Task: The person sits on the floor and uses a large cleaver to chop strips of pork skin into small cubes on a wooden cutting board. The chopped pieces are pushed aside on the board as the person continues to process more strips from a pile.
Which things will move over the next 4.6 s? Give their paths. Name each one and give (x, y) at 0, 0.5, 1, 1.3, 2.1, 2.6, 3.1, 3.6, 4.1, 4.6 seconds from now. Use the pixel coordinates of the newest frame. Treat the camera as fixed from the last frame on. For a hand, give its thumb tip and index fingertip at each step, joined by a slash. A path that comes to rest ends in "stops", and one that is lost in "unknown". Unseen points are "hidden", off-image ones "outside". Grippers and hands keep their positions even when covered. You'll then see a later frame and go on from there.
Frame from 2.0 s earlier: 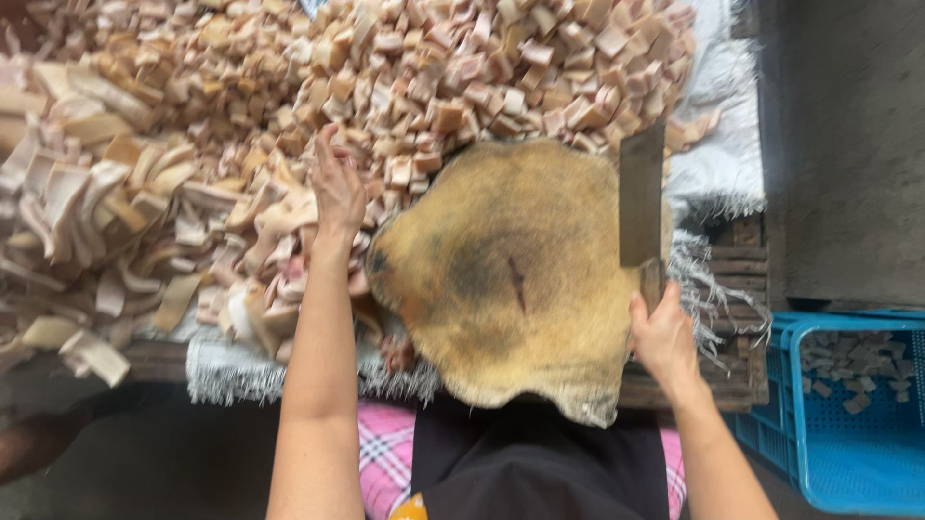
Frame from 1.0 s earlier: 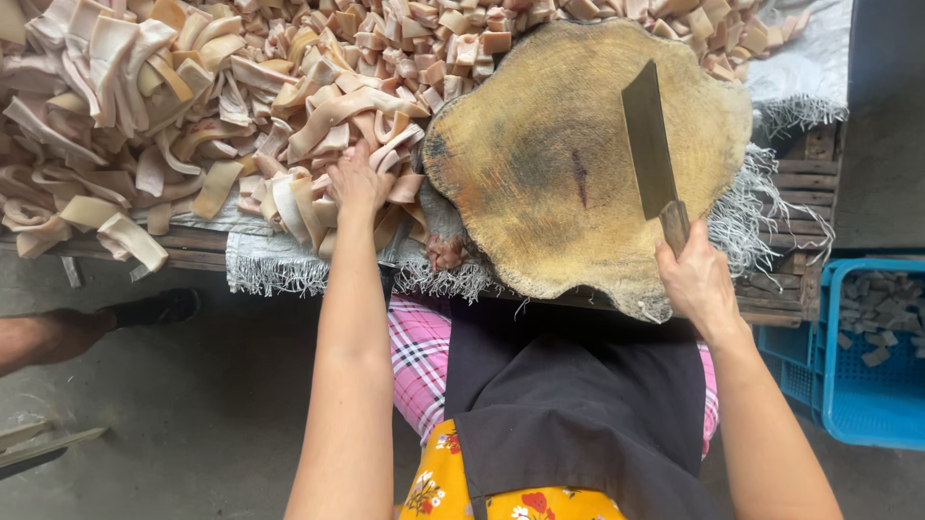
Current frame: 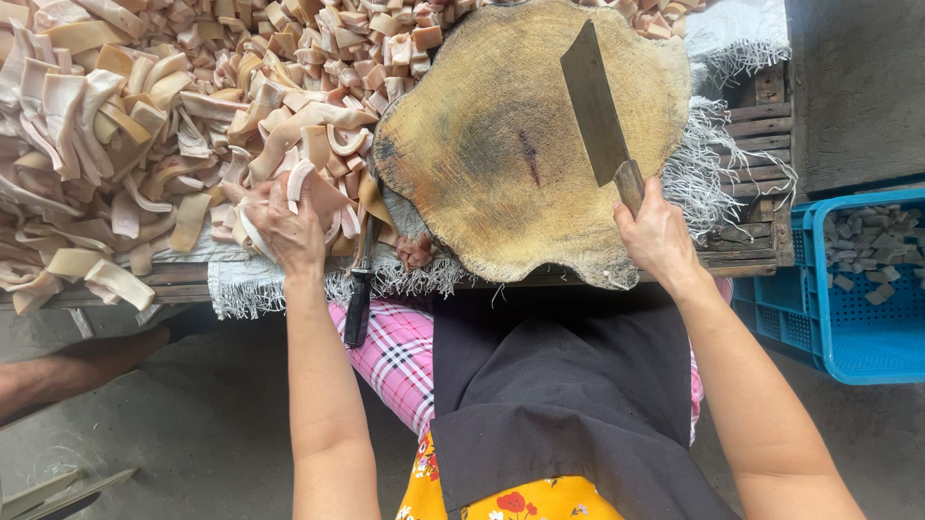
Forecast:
large cleaver with wooden handle: (600, 118) (600, 119) (590, 154) (560, 132) (593, 116) (545, 147) (540, 191) (524, 191) (576, 123) (543, 170)
short wide pink pork skin strip: hidden (530, 177) (524, 204) (520, 207) (514, 217) (500, 217) (498, 224) (502, 214) (508, 211) (521, 224)
left hand: (306, 176)/(286, 169) (499, 219)/(511, 196) (490, 210)/(489, 199) (484, 210)/(483, 199) (485, 220)/(480, 213) (477, 219)/(472, 211) (480, 218)/(475, 215) (494, 209)/(488, 204) (488, 207)/(486, 200) (509, 230)/(509, 205)
right hand: (615, 201)/(641, 188) (614, 201)/(642, 184) (618, 235)/(640, 222) (601, 243)/(619, 226) (609, 231)/(634, 216) (589, 246)/(606, 228) (585, 265)/(601, 252) (557, 266)/(580, 250) (581, 246)/(612, 221) (576, 248)/(593, 236)

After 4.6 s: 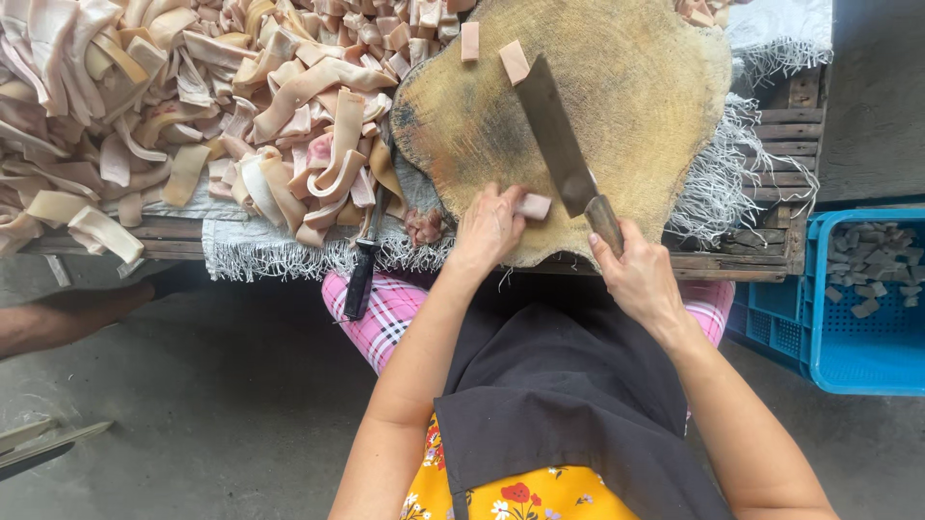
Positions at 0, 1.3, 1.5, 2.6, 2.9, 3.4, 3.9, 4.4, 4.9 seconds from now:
large cleaver with wooden handle: (562, 150) (528, 201) (567, 172) (610, 146) (604, 146) (564, 132) (628, 98) (590, 101) (566, 130)
long pale pink pork skin strip: hidden hidden hidden (540, 193) (552, 197) (531, 197) (521, 201) (516, 201) (526, 196)
left hand: (519, 212)/(521, 186) (373, 182)/(341, 154) (349, 186)/(328, 170) (507, 165)/(486, 152) (503, 210)/(491, 199) (477, 213)/(473, 207) (487, 208)/(484, 200) (495, 204)/(490, 198) (503, 200)/(500, 193)
right hand: (591, 234)/(607, 223) (573, 271)/(589, 251) (602, 248)/(622, 235) (622, 232)/(646, 238) (621, 233)/(643, 236) (593, 238)/(617, 232) (628, 226)/(649, 218) (617, 228)/(637, 213) (601, 233)/(621, 223)

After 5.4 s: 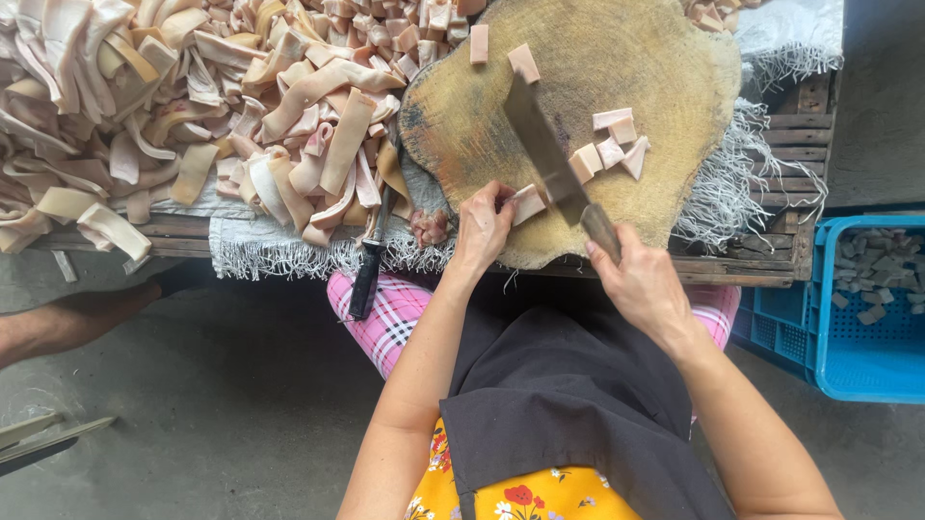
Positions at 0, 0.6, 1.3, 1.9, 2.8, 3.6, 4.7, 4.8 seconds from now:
large cleaver with wooden handle: (554, 162) (528, 170) (564, 187) (598, 160) (558, 163) (583, 132) (541, 175) (545, 145)
flat tan pork skin strip: (347, 142) (347, 142) (346, 128) (394, 163) (511, 203) stops
left hand: (513, 200)/(509, 194) (511, 205)/(506, 191) (353, 174)/(328, 145) (395, 159)/(405, 163) (480, 212)/(472, 207) (490, 206)/(486, 198) (500, 200)/(495, 197) (508, 202)/(501, 196)
right hand: (590, 244)/(609, 231) (569, 250)/(585, 248) (601, 263)/(619, 251) (617, 239)/(633, 241) (586, 239)/(611, 227) (614, 230)/(634, 222) (581, 250)/(599, 238) (585, 241)/(604, 230)

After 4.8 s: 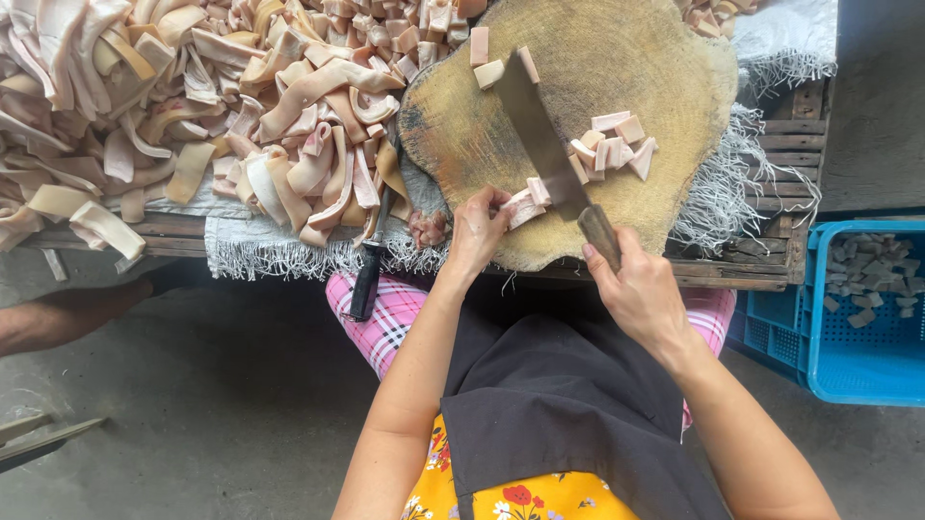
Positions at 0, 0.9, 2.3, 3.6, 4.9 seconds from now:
large cleaver with wooden handle: (549, 152) (528, 185) (592, 172) (570, 161) (543, 145)
narrow pink pork skin strip: (364, 179) (364, 179) (527, 195) (519, 212) (515, 217)
left hand: (511, 207)/(504, 201) (394, 206)/(378, 188) (503, 211)/(492, 202) (502, 216)/(498, 209) (496, 212)/(494, 195)
right hand: (588, 248)/(607, 236) (575, 286)/(591, 269) (619, 247)/(637, 241) (603, 244)/(623, 230) (577, 238)/(593, 230)

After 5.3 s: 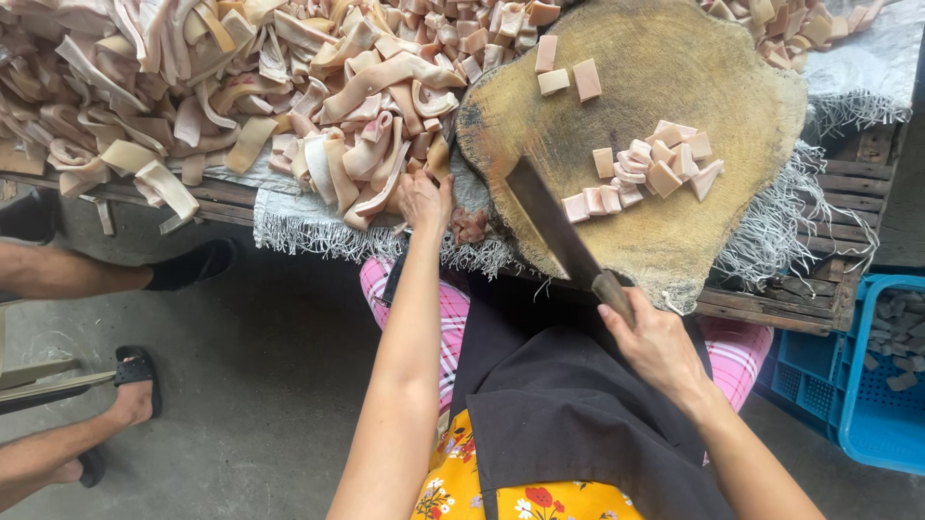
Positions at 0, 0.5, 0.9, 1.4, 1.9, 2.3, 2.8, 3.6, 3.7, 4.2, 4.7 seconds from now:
large cleaver with wooden handle: (562, 238) (664, 193) (670, 188) (675, 164) (623, 185) (687, 127) (642, 179) (660, 128) (678, 122) (640, 126) (625, 156)
yellowish pork skin strip: (437, 156) (443, 135) (579, 199) (579, 224) (570, 227) (575, 211) (552, 220) (572, 211) stops
left hand: (447, 177)/(429, 177) (450, 147)/(445, 139) (515, 189)/(518, 176) (538, 231)/(534, 223) (531, 231)/(525, 227) (533, 225)/(532, 216) (516, 225)/(514, 216) (542, 218)/(546, 204) (547, 215)/(548, 202) (552, 215)/(550, 210) (553, 209)/(556, 199)
right hand: (605, 309)/(618, 292) (681, 276)/(704, 268) (683, 272)/(703, 273) (689, 261)/(710, 247) (653, 266)/(671, 259) (691, 260)/(726, 238) (664, 262)/(681, 254) (675, 250)/(695, 241) (670, 247)/(698, 237) (656, 257)/(679, 242) (650, 267)/(669, 252)

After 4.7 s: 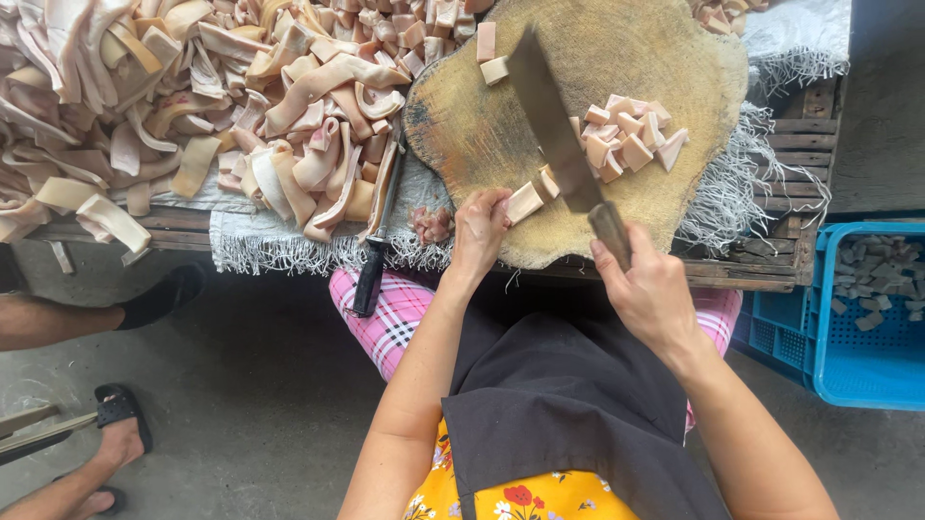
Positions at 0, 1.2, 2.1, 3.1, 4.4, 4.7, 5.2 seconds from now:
large cleaver with wooden handle: (561, 139) (557, 191) (601, 173) (602, 170) (611, 104) (555, 176) (543, 178)
long tan and pink pork skin strip: hidden hidden (335, 150) (317, 172) (520, 213) (520, 215) (514, 218)
left hand: (502, 199)/(505, 188) (384, 181)/(374, 174) (315, 129)/(333, 131) (351, 164)/(360, 167) (476, 231)/(474, 223) (476, 231)/(472, 227) (484, 227)/(480, 225)
right hand: (598, 247)/(616, 230) (596, 267)/(617, 258) (623, 252)/(646, 252) (624, 252)/(647, 251) (633, 228)/(657, 210) (591, 254)/(613, 239) (570, 254)/(595, 240)

